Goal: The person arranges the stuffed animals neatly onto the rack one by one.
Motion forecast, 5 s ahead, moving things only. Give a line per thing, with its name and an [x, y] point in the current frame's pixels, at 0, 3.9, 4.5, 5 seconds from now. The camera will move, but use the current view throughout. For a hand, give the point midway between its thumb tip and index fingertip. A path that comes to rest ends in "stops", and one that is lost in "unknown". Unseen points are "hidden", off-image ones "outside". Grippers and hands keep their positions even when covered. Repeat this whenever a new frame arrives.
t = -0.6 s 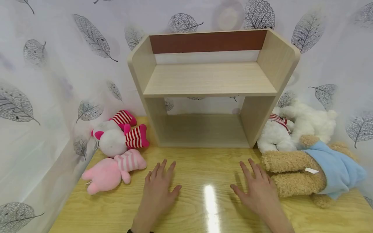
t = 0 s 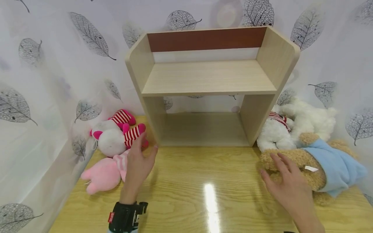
brown teddy bear in blue hoodie: [319, 168] [289, 159] [281, 161] [276, 165]
left hand: [152, 139] [152, 116] stops
right hand: [266, 162] [295, 161] [282, 163] [277, 168]

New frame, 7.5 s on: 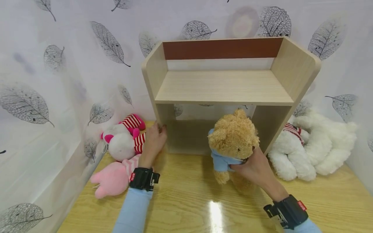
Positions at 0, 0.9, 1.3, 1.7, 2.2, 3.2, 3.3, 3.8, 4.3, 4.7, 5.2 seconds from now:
brown teddy bear in blue hoodie: [234, 148] [238, 129] [237, 126] [237, 126] [238, 128] [237, 125] stops
right hand: [235, 150] [241, 126] [240, 121] [237, 126] [223, 148] [227, 140] [228, 139] [228, 137] [226, 137] [242, 147] [284, 144]

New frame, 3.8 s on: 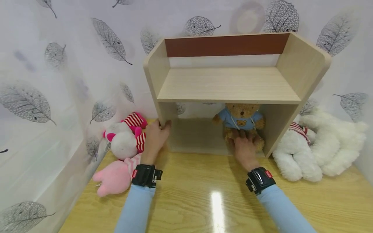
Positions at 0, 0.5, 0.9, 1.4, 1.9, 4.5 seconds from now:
right hand: [231, 136] [230, 137] [245, 146] [290, 144] [343, 143] [354, 157]

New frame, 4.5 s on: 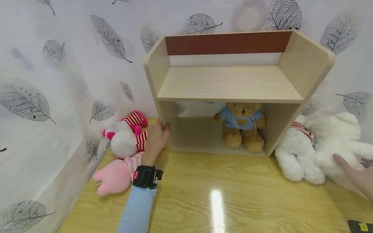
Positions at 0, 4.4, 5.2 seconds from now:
plain white teddy bear: [339, 146] [292, 176] [235, 160]
right hand: [356, 157] [296, 178] [240, 161]

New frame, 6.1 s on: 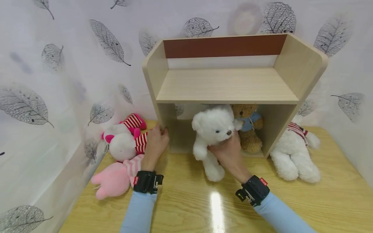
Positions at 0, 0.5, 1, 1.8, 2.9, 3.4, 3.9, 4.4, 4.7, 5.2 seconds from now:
plain white teddy bear: [214, 138] [210, 131] [208, 126] stops
right hand: [212, 134] [214, 124] [211, 121] [211, 117] [201, 150] [205, 143] [203, 144] [204, 151] [212, 155] [234, 158]

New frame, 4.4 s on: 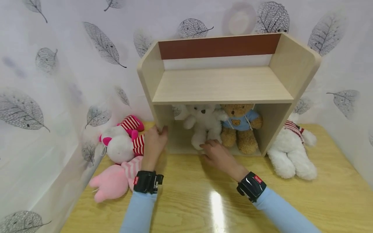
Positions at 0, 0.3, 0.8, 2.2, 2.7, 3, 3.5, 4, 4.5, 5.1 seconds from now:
white teddy bear in striped sweater: [289, 144] [289, 144] [289, 144] [290, 142] [289, 143] [293, 144] [299, 146] [307, 146] [314, 142] [310, 147]
right hand: [202, 151] [209, 155] [231, 157] [303, 145] [301, 144] [306, 145] [314, 146] [324, 145] [322, 150] [324, 158]

